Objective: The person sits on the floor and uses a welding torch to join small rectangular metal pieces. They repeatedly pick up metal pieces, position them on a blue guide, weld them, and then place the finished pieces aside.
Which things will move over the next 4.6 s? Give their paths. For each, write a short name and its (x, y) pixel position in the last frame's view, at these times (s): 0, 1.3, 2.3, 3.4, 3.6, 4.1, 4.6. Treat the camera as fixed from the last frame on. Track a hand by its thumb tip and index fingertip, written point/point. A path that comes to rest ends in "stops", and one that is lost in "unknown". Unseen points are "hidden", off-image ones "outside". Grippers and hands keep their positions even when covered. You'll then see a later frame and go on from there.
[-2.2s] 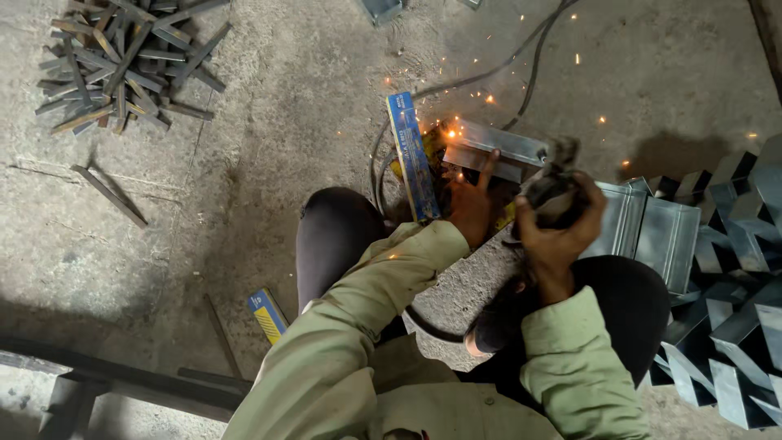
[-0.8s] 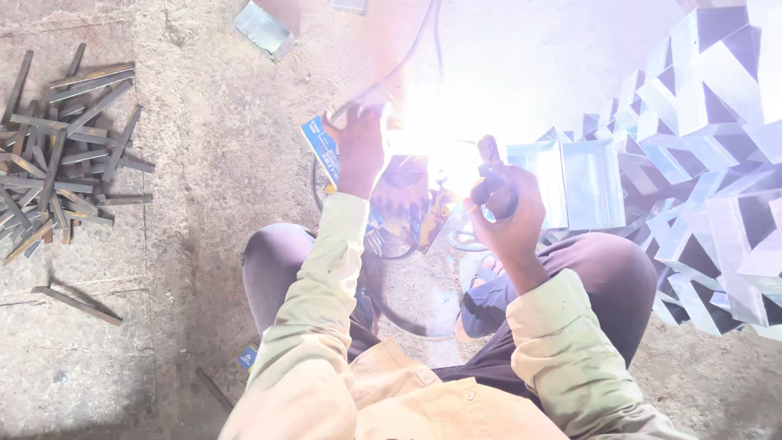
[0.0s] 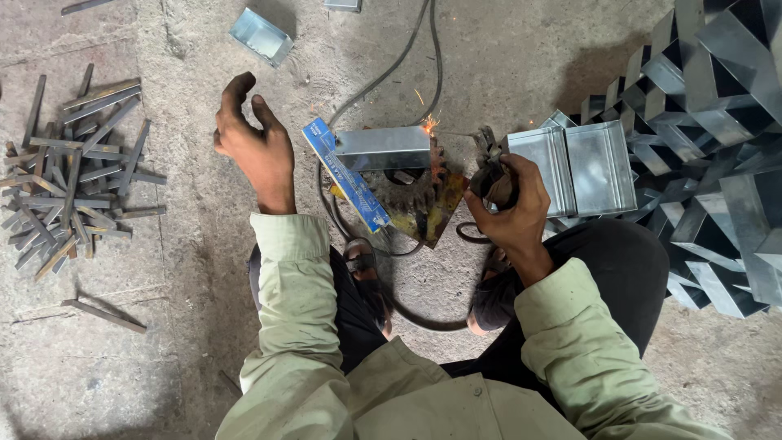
welding electrode holder: (492, 171) (512, 187) (575, 207) (587, 214) (558, 227) (494, 222) (486, 221)
small open sheet-metal box: (382, 149) (382, 149) (379, 166) (306, 30) (306, 30) (306, 30) hidden
small open sheet-metal box: (541, 170) (541, 170) (541, 170) (444, 198) (406, 193) (388, 187) (376, 190)
left hand: (257, 100)/(246, 76) (332, 108)/(311, 72) (361, 181)/(365, 153) (424, 191)/(408, 167) (382, 185)/(386, 149) (391, 195)/(390, 168) (401, 205)/(397, 191)
right hand: (469, 190)/(505, 157) (482, 202)/(530, 175) (543, 213)/(603, 202) (586, 211)/(611, 201) (540, 208)/(579, 201) (467, 237)/(506, 207) (465, 238)/(490, 205)

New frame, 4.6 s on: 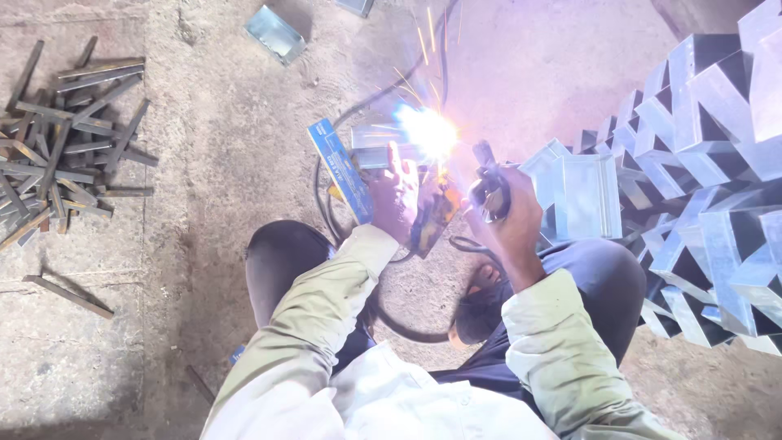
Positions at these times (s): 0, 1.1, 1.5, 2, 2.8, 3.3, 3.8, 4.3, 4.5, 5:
welding electrode holder: (490, 182) (493, 170) (493, 172) (444, 177) (408, 177) (411, 176) (463, 149) (501, 152) (512, 157) (467, 174)
small open sheet-metal box: (389, 145) (388, 137) (390, 135) (398, 149) (386, 147) (396, 142) (398, 148) (397, 163) (391, 160) (360, 139)
left hand: (405, 177)/(402, 162) (405, 175)/(398, 176) (405, 166)/(393, 155) (438, 205)/(425, 180) (453, 203)/(452, 176) (457, 196)/(452, 175) (429, 176)/(424, 154) (396, 141)/(393, 141) (399, 152)/(401, 141) (357, 131)/(363, 134)
right hand: (469, 198)/(495, 167) (469, 192)/(495, 163) (468, 192)/(504, 158) (423, 204)/(456, 163) (394, 206)/(413, 160) (399, 200)/(418, 158) (442, 172)/(479, 134) (477, 166)/(521, 133) (483, 165)/(530, 136) (440, 182)/(483, 152)

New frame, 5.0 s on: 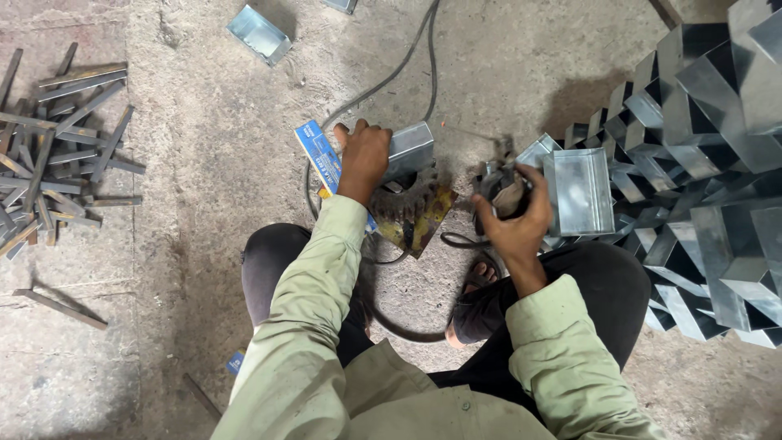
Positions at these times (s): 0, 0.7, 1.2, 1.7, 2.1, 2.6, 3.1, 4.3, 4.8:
welding electrode holder: (502, 187) (472, 165) (466, 163) (463, 164) (462, 166) (429, 192) (407, 200) (458, 177) (542, 174)
small open sheet-metal box: (396, 153) (384, 156) (371, 158) (371, 158) (371, 158) (371, 158) (371, 158) (371, 158) (415, 146)
left hand: (382, 143)/(386, 145) (348, 109)/(348, 83) (302, 81)/(298, 64) (299, 84)/(297, 67) (298, 91)/(295, 73) (258, 98)/(241, 80) (253, 98)/(238, 80) (272, 99)/(260, 82) (407, 164)/(401, 137)
right hand: (474, 195)/(518, 165) (447, 180)/(471, 153) (442, 181)/(479, 149) (438, 183)/(468, 150) (437, 184)/(472, 151) (412, 214)/(440, 174) (394, 224)/(411, 183) (433, 195)/(471, 156) (509, 183)/(558, 160)

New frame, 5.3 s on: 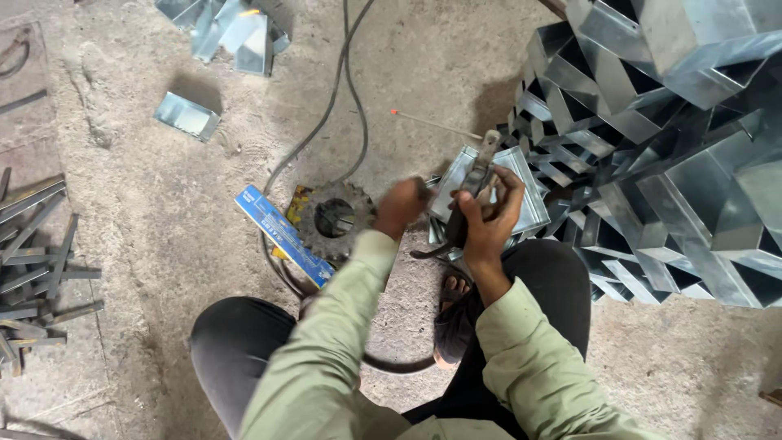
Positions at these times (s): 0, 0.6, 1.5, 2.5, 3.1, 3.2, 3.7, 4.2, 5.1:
welding electrode holder: (475, 183) (490, 197) (422, 226) (413, 225) (417, 220) (416, 220) (419, 222) (437, 208) (412, 220)
small open sheet-metal box: (516, 192) (461, 182) (336, 227) (327, 217) (330, 209) stops
left hand: (438, 192)/(426, 191) (480, 200)/(468, 191) (322, 228)/(326, 212) (355, 256)/(355, 244) (358, 246)/(351, 239) (357, 248)/(351, 237) (359, 251)/(352, 242) (357, 246)/(349, 239) (359, 243)/(352, 234)
right hand: (465, 195)/(493, 173) (465, 205)/(504, 170) (405, 243)/(429, 208) (402, 244)/(416, 207) (405, 242)/(419, 203) (406, 240)/(419, 203) (405, 242)/(421, 203) (421, 230)/(447, 191) (402, 239)/(409, 206)

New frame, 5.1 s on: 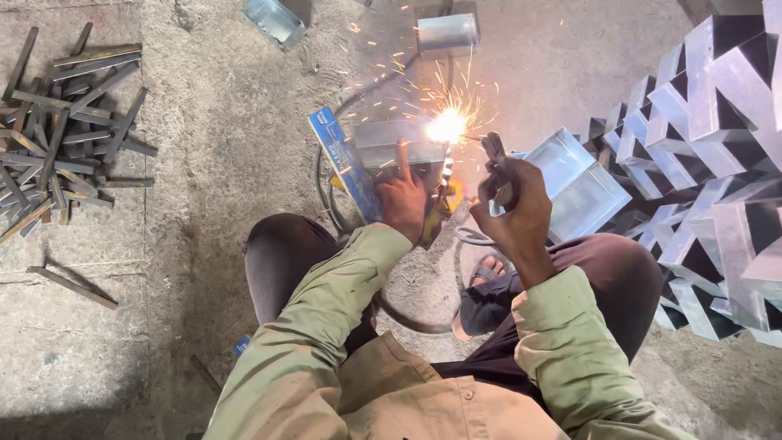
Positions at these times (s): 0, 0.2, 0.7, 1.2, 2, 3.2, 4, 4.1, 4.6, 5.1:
welding electrode holder: (499, 176) (498, 177) (435, 214) (410, 214) (486, 191) (540, 198) (501, 199) (499, 199) stops
small open sheet-metal box: (400, 143) (405, 151) (421, 176) (417, 170) (422, 176) (409, 165) (410, 174) (412, 174) (409, 186) (409, 186)
left hand: (410, 190)/(406, 179) (413, 179)/(403, 158) (449, 239)/(446, 201) (443, 232)/(438, 202) (440, 218)/(432, 188) (406, 191)/(407, 186) (396, 157)/(409, 148) (398, 156)/(410, 139) (347, 120)/(346, 99) (342, 119)/(340, 102)
right hand: (478, 192)/(504, 160) (477, 192)/(497, 163) (422, 238)/(443, 196) (398, 231)/(409, 196) (458, 211)/(502, 176) (508, 207)/(561, 178) (472, 216)/(515, 181) (470, 216)/(512, 181) stops

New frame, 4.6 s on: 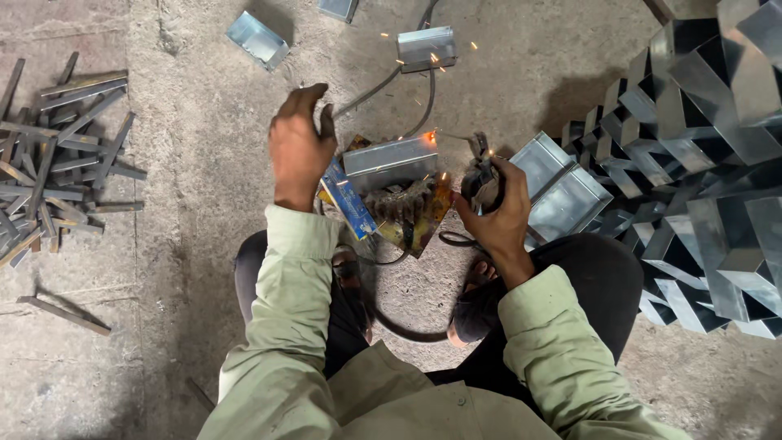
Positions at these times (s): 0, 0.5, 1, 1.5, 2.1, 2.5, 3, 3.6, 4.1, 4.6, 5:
welding electrode holder: (483, 177) (479, 175) (479, 174) (430, 191) (404, 191) (405, 189) (425, 175) (474, 166) (578, 178) (630, 209) (633, 210)
small open sheet-metal box: (391, 163) (391, 163) (391, 163) (391, 163) (391, 163) (391, 163) (391, 163) (391, 163) (407, 164) outside outside
left hand: (327, 108)/(324, 86) (321, 107)/(318, 90) (318, 109)/(313, 92) (284, 111)/(274, 94) (260, 113)/(254, 98) (267, 104)/(255, 89) (264, 109)/(254, 92) (373, 155)/(365, 107) (405, 167)/(409, 140) (447, 69)/(421, 13) (537, 188)/(532, 167)
right hand: (456, 196)/(495, 159) (455, 195)/(492, 159) (463, 199)/(491, 161) (414, 212)/(436, 171) (394, 215)/(409, 173) (393, 206)/(398, 173) (408, 199)/(428, 156) (445, 184)/(489, 148) (539, 192)/(603, 166) (595, 207)/(663, 201) (597, 210)/(669, 206)

